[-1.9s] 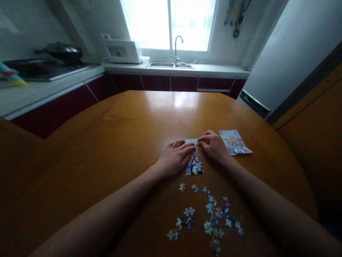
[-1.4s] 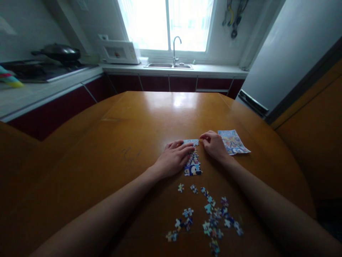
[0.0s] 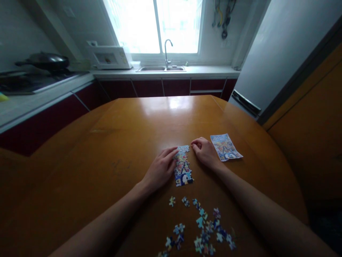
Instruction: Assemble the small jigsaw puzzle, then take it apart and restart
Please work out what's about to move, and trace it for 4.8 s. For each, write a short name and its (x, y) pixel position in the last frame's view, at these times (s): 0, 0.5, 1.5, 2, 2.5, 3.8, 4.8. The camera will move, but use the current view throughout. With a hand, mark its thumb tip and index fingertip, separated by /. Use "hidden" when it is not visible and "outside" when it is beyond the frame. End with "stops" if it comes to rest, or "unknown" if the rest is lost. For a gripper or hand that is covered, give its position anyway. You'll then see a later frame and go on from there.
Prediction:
right hand: (194, 145)/(191, 146) (194, 145)/(190, 145) (196, 144)/(192, 144) (197, 144)/(192, 145) (197, 145)/(192, 145) (236, 217)/(230, 217) (231, 210)/(226, 212)

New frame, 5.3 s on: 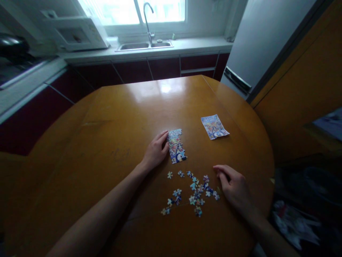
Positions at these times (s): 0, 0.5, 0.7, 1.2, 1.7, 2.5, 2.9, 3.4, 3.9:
light blue jigsaw piece: (177, 193) (177, 193) (177, 193) (177, 193) (177, 193) hidden hidden (181, 132) (180, 135)
left hand: (168, 142)/(170, 133) (168, 142)/(170, 133) (168, 142)/(170, 133) (169, 142)/(170, 133) (168, 142)/(170, 133) (169, 143)/(171, 133) (169, 143)/(171, 134) (174, 148)/(178, 139) (174, 148)/(179, 139)
right hand: (220, 172)/(213, 170) (219, 172)/(212, 170) (220, 171)/(212, 170) (220, 171)/(213, 170) (220, 171)/(213, 170) (182, 191)/(178, 194) (181, 175)/(177, 180) (183, 133)/(181, 133) (182, 134)/(180, 135)

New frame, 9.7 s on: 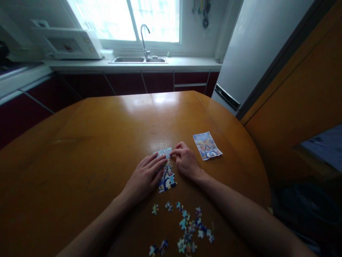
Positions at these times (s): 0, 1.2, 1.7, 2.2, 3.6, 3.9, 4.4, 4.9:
left hand: (163, 171)/(168, 160) (163, 169)/(167, 159) (162, 168)/(166, 157) (158, 166)/(160, 154) (159, 167)/(162, 154) stops
right hand: (176, 154)/(169, 157) (179, 151)/(172, 152) stops

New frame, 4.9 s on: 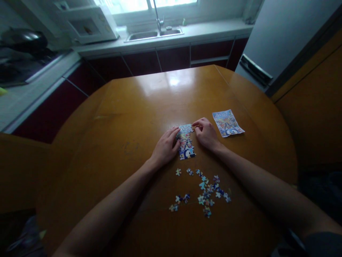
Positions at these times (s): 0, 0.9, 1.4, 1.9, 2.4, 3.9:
pale green and yellow jigsaw piece: (178, 172) (178, 172) (178, 172) (178, 172) (178, 173) (198, 126)
left hand: (180, 141)/(182, 130) (176, 138)/(182, 130) (178, 139)/(182, 130) (175, 138)/(181, 130) (176, 138)/(181, 130) (184, 144)/(189, 135)
right hand: (197, 127)/(192, 128) (184, 146)/(180, 147) (202, 125)/(198, 126) (180, 175)/(181, 170) (179, 171)/(179, 170) (197, 123)/(198, 124)

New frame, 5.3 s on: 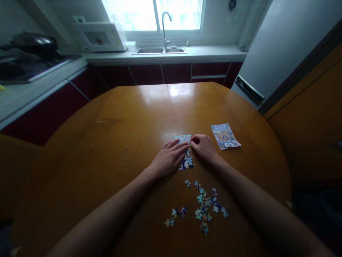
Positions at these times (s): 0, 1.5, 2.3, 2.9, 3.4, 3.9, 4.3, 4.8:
left hand: (185, 155)/(191, 146) (181, 151)/(186, 146) (181, 152)/(185, 146) (181, 152)/(185, 145) (180, 152)/(187, 146) (179, 153)/(187, 147) (178, 150)/(184, 145) (178, 150)/(183, 145)
right hand: (192, 142)/(189, 143) (197, 141)/(191, 142) (195, 142)/(191, 144) (199, 140)/(192, 140) (198, 142)/(191, 144) (196, 142)/(190, 145) (198, 141)/(191, 144) (199, 141)/(192, 141)

